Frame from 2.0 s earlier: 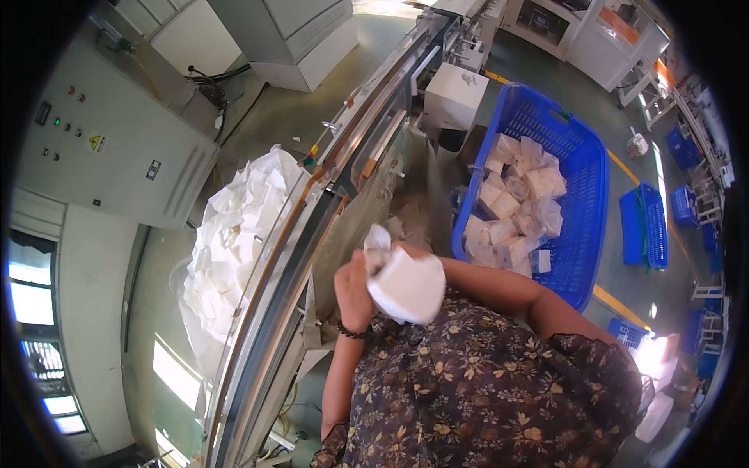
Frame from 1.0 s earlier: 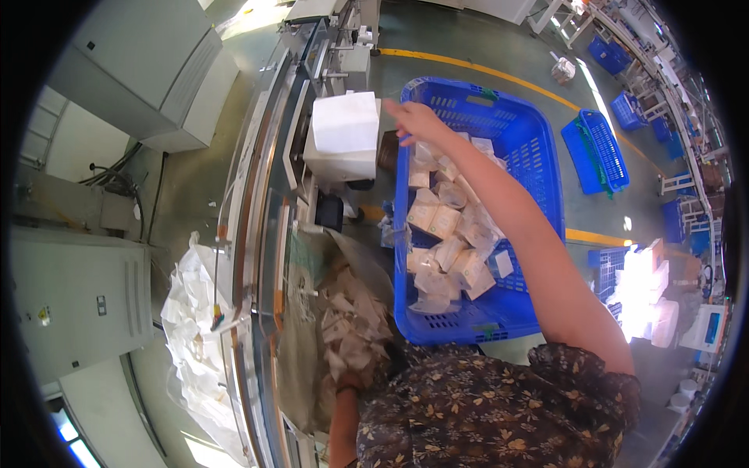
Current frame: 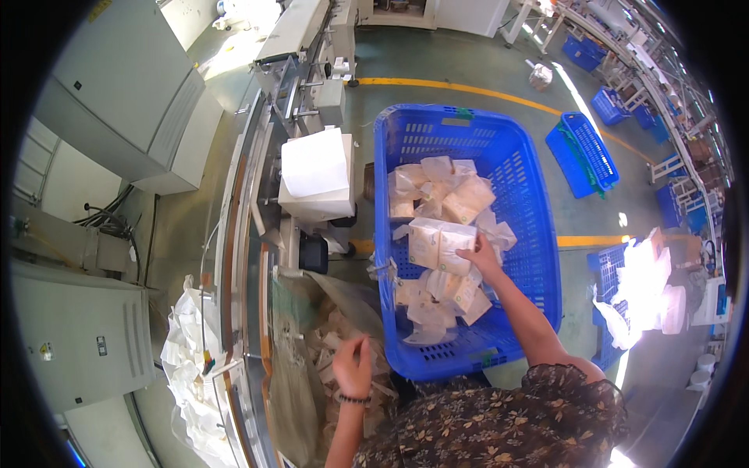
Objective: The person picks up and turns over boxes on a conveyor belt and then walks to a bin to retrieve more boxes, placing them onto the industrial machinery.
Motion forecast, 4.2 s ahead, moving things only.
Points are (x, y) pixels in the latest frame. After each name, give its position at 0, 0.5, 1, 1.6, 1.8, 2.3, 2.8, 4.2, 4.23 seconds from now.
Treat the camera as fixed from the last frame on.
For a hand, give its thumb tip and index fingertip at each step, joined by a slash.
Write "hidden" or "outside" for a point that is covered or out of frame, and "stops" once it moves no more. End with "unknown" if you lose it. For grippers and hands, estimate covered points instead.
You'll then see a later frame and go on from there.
tissue pack: (426, 243) outside (321, 441) (304, 463) (309, 464) (334, 452) (322, 448) (351, 360) (356, 354)
tissue pack: (458, 248) (443, 314) hidden hidden hidden hidden hidden hidden hidden
left hand: (369, 344)/(363, 337) (305, 408)/(408, 422) (297, 422)/(290, 415) (313, 452)/(264, 449) (309, 456)/(289, 448) (313, 446)/(310, 430) (313, 448)/(308, 428) (350, 409)/(339, 403) (348, 411)/(337, 405)
right hand: (458, 253)/(466, 236) (472, 294)/(435, 287) (312, 427)/(298, 394) (307, 461)/(283, 433) (309, 461)/(290, 444) (334, 462)/(322, 455) outside/(345, 461) (380, 357)/(355, 350) (385, 351)/(359, 346)

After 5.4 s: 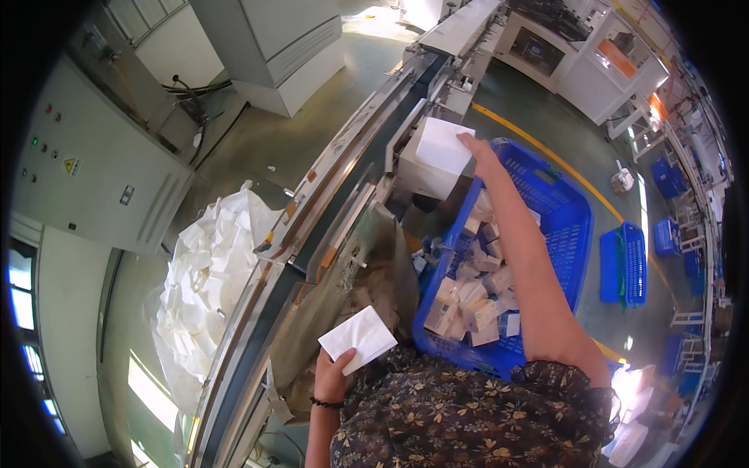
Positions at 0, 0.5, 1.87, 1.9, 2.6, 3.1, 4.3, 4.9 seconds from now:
white tissue stack: (445, 145) (450, 156) (234, 391) (236, 384) (331, 183) (331, 183) hidden hidden
tissue pack: (358, 339) (335, 356) (223, 416) (222, 409) (306, 225) (306, 225) hidden hidden
clear plastic wrapper: hidden hidden hidden hidden (476, 260) (491, 277) (328, 361) (320, 371)
left hand: (351, 353)/(345, 335) (321, 383)/(312, 364) (210, 418)/(216, 428) (206, 422)/(213, 429) (345, 387)/(346, 380) (403, 351)/(403, 341) (332, 382)/(326, 359) (323, 390)/(312, 379)
right hand: (461, 132)/(468, 139) (465, 149)/(461, 163) (244, 369)/(251, 359) (245, 360)/(252, 349) (476, 280)/(474, 268) (505, 266)/(504, 269) (437, 337)/(429, 297) (436, 315)/(423, 302)

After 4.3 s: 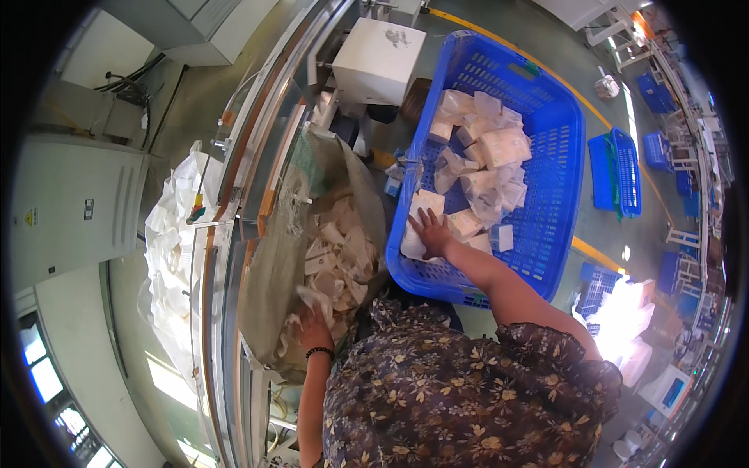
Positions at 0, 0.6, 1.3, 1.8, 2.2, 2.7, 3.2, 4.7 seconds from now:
clear plastic wrapper: (314, 304) (306, 318) hidden hidden hidden hidden hidden hidden
tissue pack: (465, 223) (465, 223) (465, 223) (451, 225) (451, 222) (298, 302) (298, 331) (312, 330)
left hand: (322, 325)/(311, 303) (312, 338)/(300, 328) (305, 299)/(284, 274) (171, 327)/(160, 333) (279, 263)/(283, 252) (291, 320)/(278, 296) (291, 324)/(278, 312) (285, 310)/(289, 324)
right hand: (427, 259)/(411, 215) (422, 233)/(405, 222) (442, 286)/(429, 255) (453, 215)/(455, 226) (474, 217)/(443, 215) (325, 297)/(316, 242) (292, 322)/(284, 303) (299, 281)/(299, 300)

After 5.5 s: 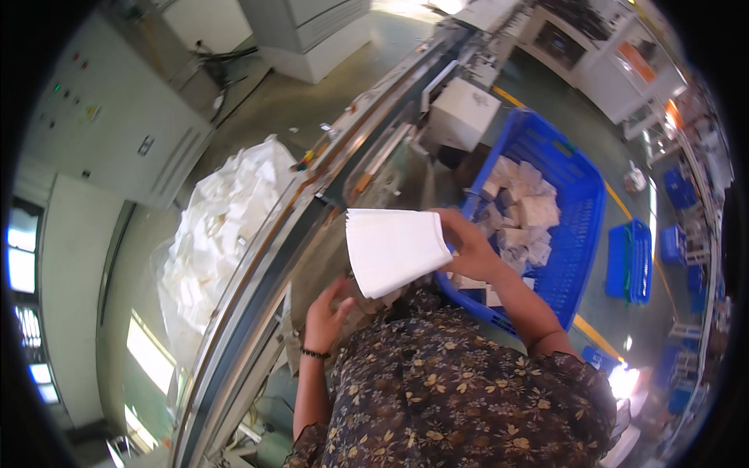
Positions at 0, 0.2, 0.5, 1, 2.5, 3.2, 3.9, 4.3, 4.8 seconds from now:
tissue pack: (396, 249) (368, 276) (332, 296) hidden hidden hidden hidden hidden hidden
tissue pack: hidden hidden hidden (465, 279) (471, 279) (358, 289) (376, 296) (398, 273) (420, 258)
left hand: (353, 311)/(335, 296) (381, 330)/(301, 252) (295, 309)/(265, 279) (172, 309)/(177, 322) (460, 296)/(453, 245) (343, 281)/(343, 266) (363, 284)/(361, 273) (374, 279)/(375, 269) (393, 264)/(391, 254)
right hand: (430, 265)/(422, 215) (419, 275)/(391, 240) (400, 290)/(377, 229) (475, 282)/(478, 277) (474, 276)/(464, 241) (349, 277)/(367, 254) (392, 291)/(397, 271) (377, 322)/(390, 310) (400, 224)/(419, 226)

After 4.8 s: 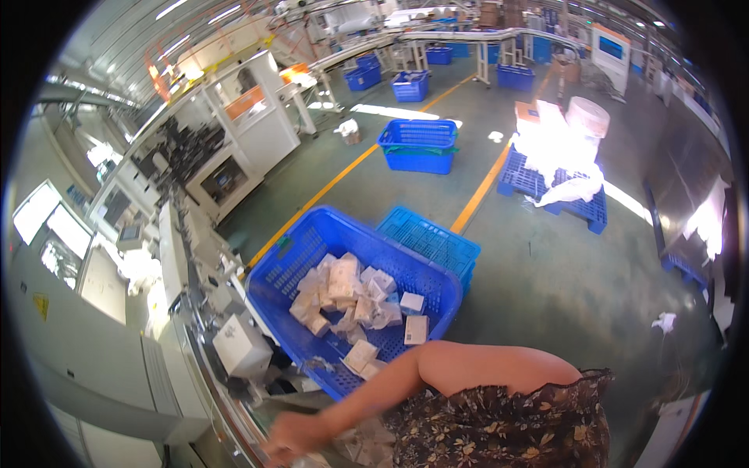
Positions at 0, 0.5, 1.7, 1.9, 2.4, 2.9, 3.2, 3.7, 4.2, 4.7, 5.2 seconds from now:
tissue pack: (343, 430) (332, 412) (228, 343) stops
clear plastic wrapper: hidden (350, 459) outside hidden hidden hidden hidden hidden hidden hidden hidden
tissue pack: (415, 330) (415, 330) (430, 334) (404, 340) outside outside outside outside outside outside hidden
left hand: (343, 450)/(340, 446) (345, 462)/(342, 462) outside (372, 466)/(369, 462) (330, 460)/outside outside outside outside outside outside outside
right hand: (281, 464)/(291, 448) (335, 410)/(315, 396) (435, 333)/(424, 331) (422, 338)/(410, 328) (344, 447)/(312, 444) outside outside outside outside outside (390, 325)/(365, 303)

